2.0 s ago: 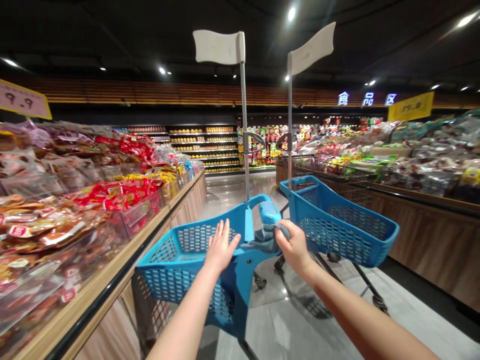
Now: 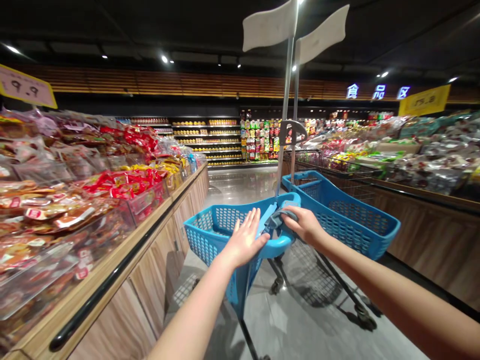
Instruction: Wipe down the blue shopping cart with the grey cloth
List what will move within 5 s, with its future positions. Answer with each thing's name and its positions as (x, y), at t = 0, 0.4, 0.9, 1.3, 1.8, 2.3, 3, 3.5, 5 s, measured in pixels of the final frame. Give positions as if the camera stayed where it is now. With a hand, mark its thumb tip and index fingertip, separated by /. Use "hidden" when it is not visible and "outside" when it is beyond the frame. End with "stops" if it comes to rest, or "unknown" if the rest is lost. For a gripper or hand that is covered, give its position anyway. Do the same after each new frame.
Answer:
blue shopping cart with flag: (236, 250) (242, 245) (244, 250) (244, 262) (243, 266) hidden hidden hidden (243, 269)
grey cloth: (276, 222) (290, 209) (294, 210) (299, 219) (300, 223) (299, 219) (300, 217) (302, 218) (297, 207)
left hand: (265, 235)/(258, 211) (257, 232)/(253, 213) (250, 235)/(244, 227) (243, 238)/(237, 227) (247, 243)/(238, 229) unknown
right hand: (282, 216)/(280, 217) (290, 199)/(289, 199) (288, 197)/(288, 195) (291, 217)/(294, 218) (304, 229)/(289, 212) (299, 223)/(290, 211) (304, 224)/(293, 213) (304, 221)/(293, 201) (299, 216)/(293, 211)

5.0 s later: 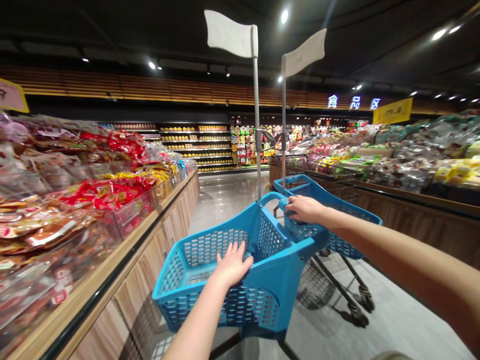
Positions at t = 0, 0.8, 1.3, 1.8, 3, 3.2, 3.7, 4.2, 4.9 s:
blue shopping cart with flag: (240, 275) (237, 278) (239, 274) (236, 274) (230, 281) stops
grey cloth: (289, 210) (287, 211) (294, 214) (292, 187) (283, 213) (287, 209) (291, 211) (289, 211) (287, 209)
right hand: (292, 218)/(286, 214) (293, 220)/(288, 213) (298, 222)/(291, 202) (289, 193)/(289, 183) (288, 220)/(283, 212) (289, 219)/(282, 205) (291, 218)/(288, 206) stops

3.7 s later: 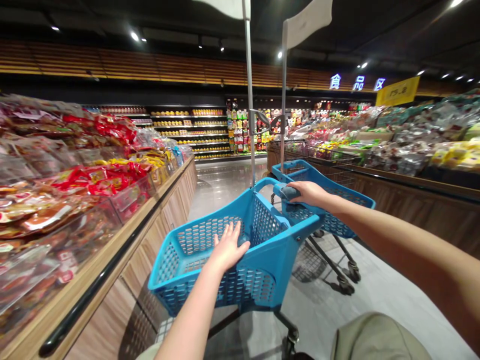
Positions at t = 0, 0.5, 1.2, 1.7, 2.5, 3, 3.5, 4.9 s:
blue shopping cart with flag: (233, 256) (232, 255) (230, 256) (231, 256) (231, 258) (231, 257) (229, 256) (235, 215)
grey cloth: (289, 194) (287, 194) (286, 193) (292, 186) (290, 192) (292, 195) (284, 205) (257, 200)
left hand: (248, 242)/(239, 223) (247, 242)/(239, 223) (247, 243)/(238, 223) (246, 244)/(237, 223) (243, 244)/(234, 223) (243, 245)/(235, 223) (240, 244)/(234, 221) (240, 202)/(234, 192)
right hand: (289, 201)/(286, 190) (289, 203)/(287, 191) (288, 202)/(288, 192) (290, 192)/(293, 187) (288, 199)/(290, 186) (294, 202)/(295, 194) (279, 197)/(278, 185) (268, 200)/(259, 192)

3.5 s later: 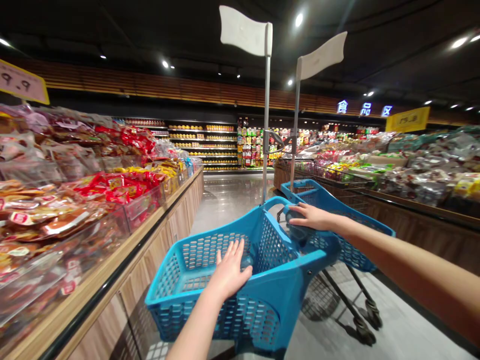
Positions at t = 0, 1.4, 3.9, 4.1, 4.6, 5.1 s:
blue shopping cart with flag: (236, 280) (247, 234) (265, 259) (264, 259) (266, 255) (260, 250)
grey cloth: (297, 227) (269, 219) (255, 241) (277, 251) (300, 243) (314, 236)
left hand: (249, 267)/(243, 240) (254, 221)/(246, 209) (240, 220)/(228, 211) (241, 224)/(228, 210) (257, 223)/(245, 205) (244, 223)/(236, 207)
right hand: (292, 218)/(291, 205) (281, 221)/(273, 211) (258, 252)/(250, 229) (291, 262)/(272, 241) (296, 255)/(291, 228) (311, 238)/(303, 222)

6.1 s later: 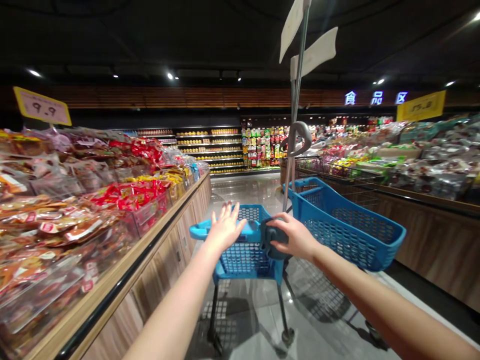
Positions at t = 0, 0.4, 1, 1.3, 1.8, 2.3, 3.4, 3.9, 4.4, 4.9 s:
blue shopping cart with flag: (246, 248) (240, 251) (239, 249) (237, 256) (247, 259) (252, 264) (241, 270) (240, 268) (235, 268) (236, 269)
grey cloth: (275, 240) (280, 254) (269, 218) (262, 238) (233, 264) (237, 266) (254, 264) (297, 275) (249, 267) (291, 278)
left hand: (241, 219)/(235, 204) (233, 225)/(227, 207) (230, 230)/(230, 207) (226, 230)/(220, 206) (217, 238)/(198, 209) (240, 237)/(230, 215) (225, 238)/(215, 220) (234, 243)/(223, 225) (227, 243)/(217, 223) (227, 241)/(217, 222)
right hand: (274, 242)/(266, 227) (291, 259)/(278, 248) (269, 221)/(273, 211) (266, 237)/(262, 222) (235, 273)/(229, 250) (242, 270)/(234, 250) (262, 270)/(258, 259) (301, 281)/(292, 269) (255, 275)/(251, 264) (301, 288)/(291, 275)

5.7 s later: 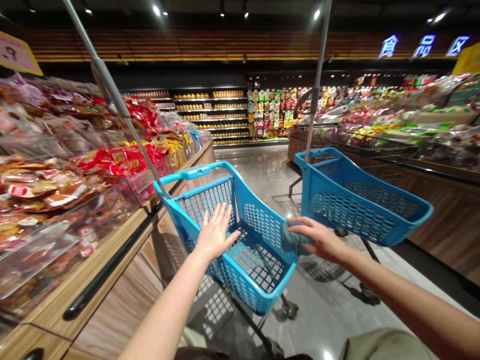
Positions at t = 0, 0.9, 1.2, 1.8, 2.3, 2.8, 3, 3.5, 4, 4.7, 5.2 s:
blue shopping cart with flag: (236, 238) (256, 238) (261, 238) (262, 236) (255, 243) (259, 239) (259, 239) (258, 234) (258, 231) (251, 228) (259, 231)
grey cloth: (293, 237) (268, 301) (298, 243) (281, 255) (304, 206) (279, 228) (253, 268) (304, 192) (256, 284) (273, 222) (254, 253)
left hand: (238, 231)/(230, 206) (241, 241)/(233, 218) (244, 238)/(242, 214) (240, 238)/(231, 219) (221, 232)/(212, 214) (223, 227)/(215, 211) (218, 229)/(212, 213) (220, 224)/(212, 210) (221, 225)/(213, 211) (217, 222)/(208, 210) (225, 234)/(217, 216)
right hand: (304, 246)/(289, 237) (302, 319)/(272, 306) (323, 250)/(304, 240) (285, 265)/(278, 255) (317, 214)/(308, 207) (279, 242)/(278, 241) (266, 289)/(254, 275) (304, 203)/(299, 201) (260, 302)/(247, 270) (271, 224)/(268, 222) (262, 260)/(252, 243)

